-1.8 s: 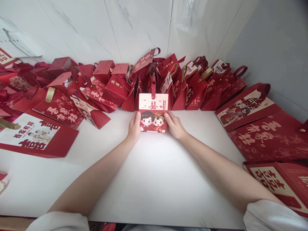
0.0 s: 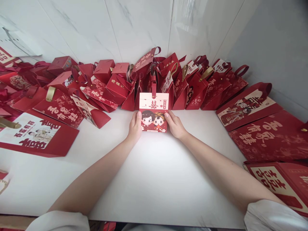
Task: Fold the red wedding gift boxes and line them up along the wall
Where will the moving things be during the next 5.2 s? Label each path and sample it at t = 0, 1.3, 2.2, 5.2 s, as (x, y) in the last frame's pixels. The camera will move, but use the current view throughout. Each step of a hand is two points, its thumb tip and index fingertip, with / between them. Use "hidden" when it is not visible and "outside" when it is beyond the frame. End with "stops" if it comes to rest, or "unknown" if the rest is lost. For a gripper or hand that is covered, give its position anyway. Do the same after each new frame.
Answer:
red gift box with cream flap, cartoon couple and red strap: (154, 113) (166, 110) (143, 142) hidden
left hand: (139, 112)/(145, 112) (148, 116)/(154, 111) (123, 126)/(137, 129) unknown
right hand: (165, 113)/(160, 113) (183, 109)/(180, 105) (151, 144)/(149, 135) (158, 140)/(159, 138)

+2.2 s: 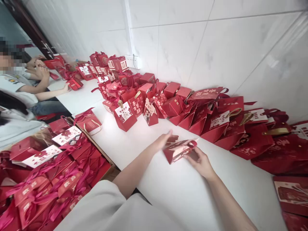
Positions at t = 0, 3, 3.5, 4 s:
red gift box with cream flap, cartoon couple and red strap: (180, 151) hidden hidden (93, 172)
right hand: (185, 156)/(186, 148) (191, 157)/(191, 156) (191, 156)/(191, 156) (141, 167)/(139, 149)

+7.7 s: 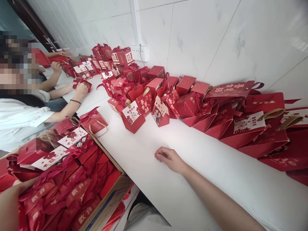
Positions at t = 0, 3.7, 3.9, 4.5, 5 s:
right hand: (158, 155)/(156, 157) (158, 157)/(157, 160) (158, 157)/(157, 160) (158, 157)/(156, 160) (166, 155)/(161, 154)

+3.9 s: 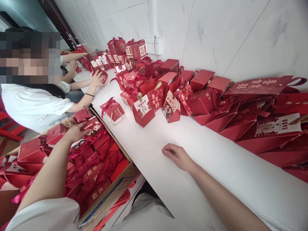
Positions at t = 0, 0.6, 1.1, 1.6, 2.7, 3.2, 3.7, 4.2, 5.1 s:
red gift box with bride and groom picture and gold strap: outside outside outside outside hidden (235, 144) (238, 145) stops
left hand: (93, 128)/(88, 122) (93, 128)/(85, 121) (104, 104)/(95, 94) (239, 119)/(244, 110) (250, 157)/(264, 140) (239, 130)/(241, 126) (241, 131)/(229, 135) (256, 138)/(245, 135) (251, 140)/(234, 133)
right hand: (165, 151)/(164, 154) (165, 151)/(163, 153) (175, 149)/(169, 148) unknown

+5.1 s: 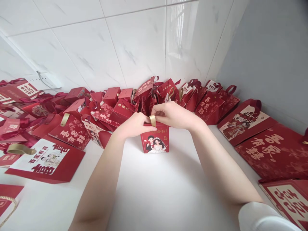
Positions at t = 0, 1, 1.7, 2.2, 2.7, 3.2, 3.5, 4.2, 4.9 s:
red gift box with bride and groom picture and gold strap: (155, 139) (156, 137) (155, 137) (156, 137) (155, 138) (155, 139) (149, 137) (152, 140) (153, 131)
left hand: (157, 129)/(147, 131) (158, 128)/(144, 128) (154, 123)/(151, 127) (155, 125)/(146, 129) (157, 122)/(145, 127) (155, 123)/(149, 130) (153, 119)/(151, 123) (151, 114)/(150, 117) (142, 118)/(143, 118)
right hand: (159, 117)/(156, 121) (155, 120)/(160, 122) (154, 115)/(153, 118) (154, 112)/(155, 118) (154, 112)/(154, 115) (154, 112)/(155, 117) (152, 113)/(154, 118) (152, 113)/(153, 117) (160, 114)/(160, 117)

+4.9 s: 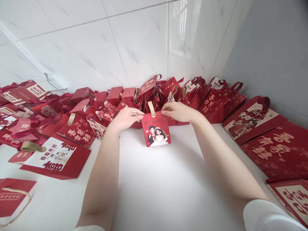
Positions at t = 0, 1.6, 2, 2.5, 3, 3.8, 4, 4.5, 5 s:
left hand: (145, 116)/(146, 116) (146, 141)/(152, 135) (147, 141)/(151, 135) (147, 143)/(151, 139) (152, 139)/(153, 138) (145, 139)/(146, 140) (149, 145)/(146, 142) (144, 141)/(143, 142) (143, 139)/(141, 141)

